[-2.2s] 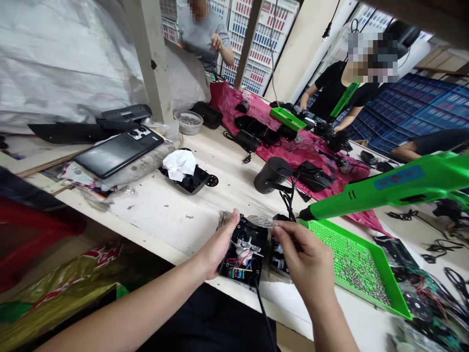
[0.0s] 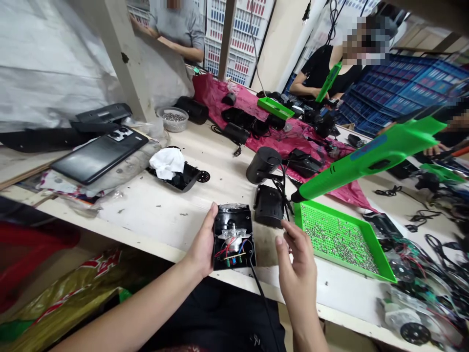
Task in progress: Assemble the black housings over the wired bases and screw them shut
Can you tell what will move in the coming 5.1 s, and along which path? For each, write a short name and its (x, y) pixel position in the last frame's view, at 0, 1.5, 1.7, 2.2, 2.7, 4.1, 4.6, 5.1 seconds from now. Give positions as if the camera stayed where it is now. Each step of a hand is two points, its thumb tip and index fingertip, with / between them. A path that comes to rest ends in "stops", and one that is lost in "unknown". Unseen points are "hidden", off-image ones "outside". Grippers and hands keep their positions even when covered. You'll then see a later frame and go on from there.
black wired base with motor and cord: (233, 237) (236, 239) (236, 238) (235, 239) (242, 247) (249, 225) stops
clear textured plastic lens: (233, 208) (237, 209) (236, 208) (237, 209) (246, 215) (250, 202) stops
left hand: (217, 204)/(243, 209) (221, 204)/(246, 220) (221, 204)/(247, 215) (222, 206)/(247, 215) (235, 207)/(248, 211) (236, 251)/(246, 248) (229, 243)/(233, 250) (228, 244)/(233, 251)
right hand: (279, 239)/(282, 223) (258, 254)/(251, 246) (258, 254)/(251, 245) (258, 259)/(251, 247) (272, 243)/(269, 224) (271, 249)/(267, 238) (256, 221)/(260, 231) (258, 219)/(259, 233)

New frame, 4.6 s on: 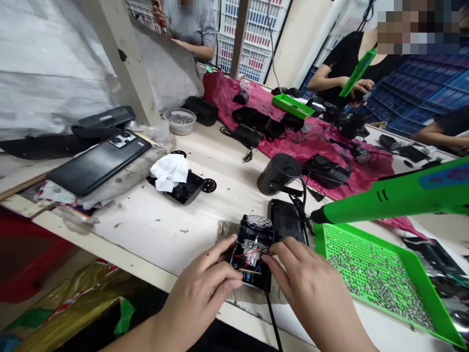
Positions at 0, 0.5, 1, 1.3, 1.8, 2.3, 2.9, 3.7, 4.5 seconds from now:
left hand: (234, 276)/(238, 284) (233, 277)/(238, 286) (236, 276)/(240, 285) (244, 277)/(235, 286) (244, 278)/(235, 288) (244, 277)/(236, 288) (244, 273)/(233, 285) (245, 276)/(236, 286) (238, 265)/(241, 269)
right hand: (269, 254)/(273, 263) (271, 250)/(272, 265) (268, 255)/(272, 268) (267, 255)/(270, 267) (268, 253)/(272, 268) (268, 251)/(272, 267) (304, 269)/(297, 263) (279, 258)/(274, 257) (275, 266)/(265, 262)

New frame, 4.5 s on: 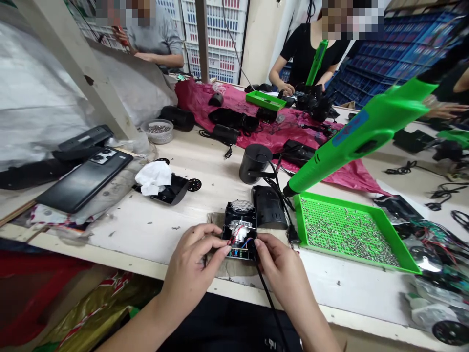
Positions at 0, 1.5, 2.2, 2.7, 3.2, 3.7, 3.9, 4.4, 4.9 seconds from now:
clear textured plastic lens: (242, 206) (239, 206) (241, 206) (241, 204) (238, 205) (232, 205) (233, 204) (227, 203) (237, 201)
left hand: (224, 244)/(227, 247) (231, 256)/(243, 248) (224, 255)/(243, 247) (232, 257)/(247, 249) (234, 255)/(248, 248) (231, 255)/(243, 247) (233, 255)/(244, 247) (233, 253)/(244, 246) (230, 250)/(245, 245)
right hand: (257, 239)/(251, 240) (271, 275)/(264, 258) (273, 274)/(264, 265) (267, 245)/(260, 243) (265, 257)/(259, 254) (255, 255)/(254, 253) (253, 256)/(252, 252) (254, 254)/(251, 243) (262, 254)/(251, 247)

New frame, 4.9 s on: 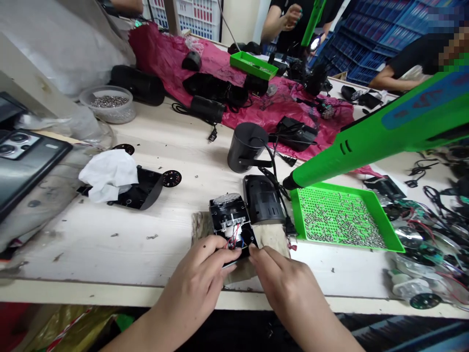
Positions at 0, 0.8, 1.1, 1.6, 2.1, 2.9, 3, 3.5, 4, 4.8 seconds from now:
black wired base with motor and cord: (232, 227) (232, 234) (233, 234) (223, 235) (224, 236) (227, 235) (224, 235) (226, 235) stops
left hand: (221, 261)/(239, 254) (212, 247)/(212, 233) (226, 249)/(221, 214) (220, 248)/(217, 210) (220, 252)/(231, 226) (219, 251)/(227, 232) (219, 248)/(226, 231) (224, 245)/(229, 231) (219, 249)/(227, 233) (220, 249)/(228, 231)
right hand: (260, 262)/(245, 253) (267, 259)/(258, 252) (250, 250)/(239, 243) (236, 234)/(229, 229) (243, 231)/(237, 232) (238, 233)/(232, 233) (237, 232)/(232, 235) (244, 235)/(237, 236) (243, 240)/(230, 229) (248, 226)/(245, 209)

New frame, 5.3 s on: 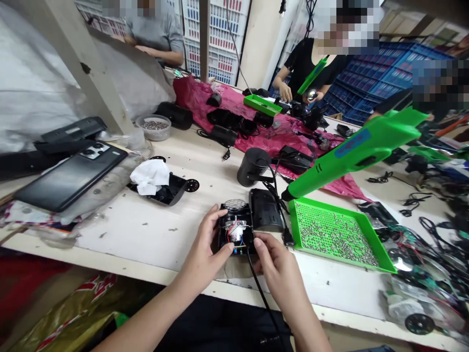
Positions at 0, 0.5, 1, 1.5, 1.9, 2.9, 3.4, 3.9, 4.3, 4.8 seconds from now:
black wired base with motor and cord: (236, 230) (238, 231) (236, 234) (244, 238) (243, 239) (241, 235) (243, 245) (234, 238) (232, 237) (230, 230)
clear textured plastic lens: (235, 204) (238, 204) (233, 206) (242, 210) (242, 212) (240, 208) (243, 215) (231, 207) (230, 206) (224, 203)
left hand: (231, 240)/(227, 213) (233, 242)/(224, 206) (234, 256)/(216, 203) (238, 261)/(232, 211) (240, 263)/(233, 213) (240, 258)/(239, 218) (246, 247)/(235, 214) (230, 228)/(233, 220) (222, 223)/(232, 223) (221, 219)/(228, 213)
right hand: (255, 239)/(249, 237) (255, 242)/(246, 241) (255, 249)/(246, 237) (266, 247)/(263, 239) (257, 239)/(253, 244) (272, 247)/(270, 237) (257, 243)/(254, 228) (255, 244)/(252, 227) (257, 240)/(251, 231) (274, 242)/(271, 228)

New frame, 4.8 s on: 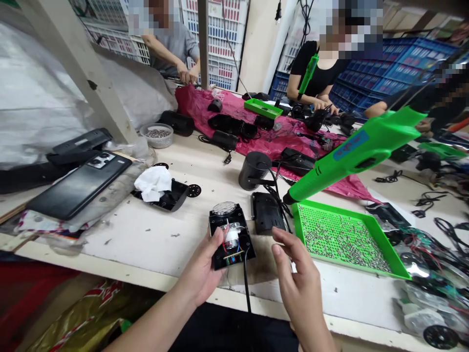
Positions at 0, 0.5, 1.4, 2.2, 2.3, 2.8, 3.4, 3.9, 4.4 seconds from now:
black curved housing cover: (267, 213) (267, 212) (290, 235) (269, 236) (265, 236) (267, 234) (267, 234) (270, 236) hidden
left hand: (221, 224)/(229, 218) (229, 236)/(223, 213) (199, 222)/(226, 210) (202, 222)/(231, 216) (203, 220)/(232, 214) (215, 221)/(232, 217) (216, 219)/(233, 216) (210, 221)/(232, 215) (201, 223)/(229, 209)
right hand: (276, 248)/(272, 233) (260, 227)/(280, 213) (290, 261)/(302, 235) (269, 257)/(290, 234) (260, 266)/(278, 240) (262, 272)/(251, 256) (266, 275)/(265, 250) (269, 259)/(289, 231) unknown

